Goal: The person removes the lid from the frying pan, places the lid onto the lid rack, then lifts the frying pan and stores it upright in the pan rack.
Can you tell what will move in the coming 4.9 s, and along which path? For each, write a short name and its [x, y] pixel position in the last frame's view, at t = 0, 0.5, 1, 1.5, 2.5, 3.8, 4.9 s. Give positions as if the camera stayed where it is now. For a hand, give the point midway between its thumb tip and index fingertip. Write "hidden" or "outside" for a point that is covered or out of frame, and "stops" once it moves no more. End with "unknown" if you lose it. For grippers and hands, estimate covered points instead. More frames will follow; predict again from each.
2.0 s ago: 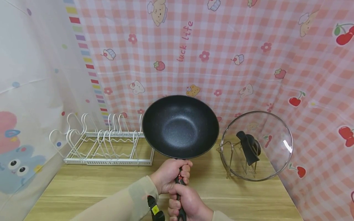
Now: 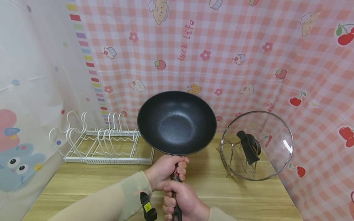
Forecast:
black frying pan: [176, 125] [173, 125] [171, 125] [167, 124] [158, 124] [149, 122] [141, 120]
left hand: [185, 157] [183, 157] [181, 158] [177, 157] [169, 156] [160, 152] [154, 150]
right hand: [168, 188] [165, 188] [163, 189] [160, 189] [151, 188] [142, 186] [132, 185]

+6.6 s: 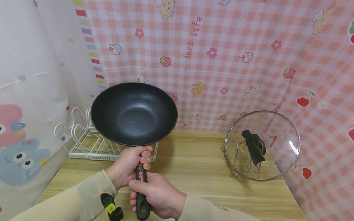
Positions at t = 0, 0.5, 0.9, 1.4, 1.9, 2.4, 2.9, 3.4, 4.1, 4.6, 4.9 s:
black frying pan: [134, 117] [132, 116] [131, 115] [128, 114] [127, 112] [126, 111] [123, 110] [122, 109] [121, 106] [121, 104] [120, 103]
left hand: [151, 147] [149, 147] [148, 147] [147, 146] [147, 146] [146, 146] [145, 145] [144, 145] stops

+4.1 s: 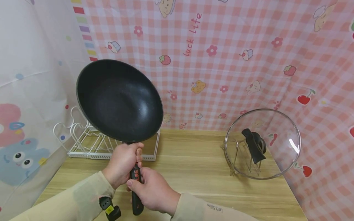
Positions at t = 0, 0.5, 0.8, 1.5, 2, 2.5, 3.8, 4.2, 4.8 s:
black frying pan: [121, 105] [120, 103] [119, 102] [119, 98] [118, 97] [118, 96] [114, 96] [113, 96] [111, 94]
left hand: [143, 144] [142, 144] [142, 144] [141, 144] [140, 145] [138, 144] [133, 144] stops
right hand: [131, 179] [130, 179] [130, 179] [129, 179] [128, 178] [127, 178] [125, 182] stops

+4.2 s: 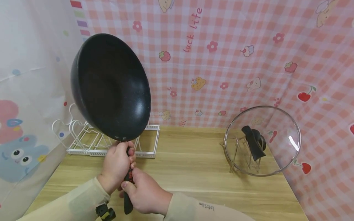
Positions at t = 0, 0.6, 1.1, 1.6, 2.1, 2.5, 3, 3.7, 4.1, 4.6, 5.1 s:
black frying pan: [112, 93] [110, 91] [109, 92] [109, 93] [111, 95] [113, 97] [114, 100] [115, 104] [117, 106] [117, 109] [119, 113]
left hand: [131, 142] [131, 142] [129, 142] [128, 143] [128, 145] [128, 145] [128, 146] [128, 149] [129, 151] [129, 152] [129, 155]
right hand: [124, 180] [123, 178] [121, 176] [119, 175] [119, 178] [120, 180] [120, 184] [120, 185] [119, 185] [120, 188] [120, 190]

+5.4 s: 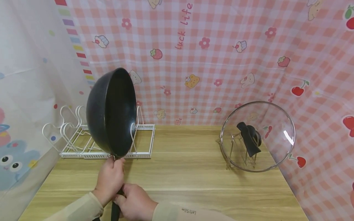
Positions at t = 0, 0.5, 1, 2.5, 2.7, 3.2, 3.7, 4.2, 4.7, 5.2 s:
black frying pan: [112, 116] [113, 119] [115, 121] [118, 125] [118, 125] [119, 124] stops
left hand: [123, 157] [124, 160] [125, 162] [127, 164] [127, 164] [127, 163] [127, 162] [128, 162] stops
right hand: [114, 194] [116, 196] [116, 198] [119, 200] [118, 198] [118, 196] [117, 195] [116, 191] stops

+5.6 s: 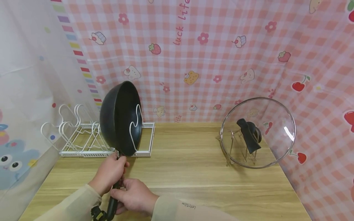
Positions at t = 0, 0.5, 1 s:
right hand: [113, 189] [118, 185] [136, 168]

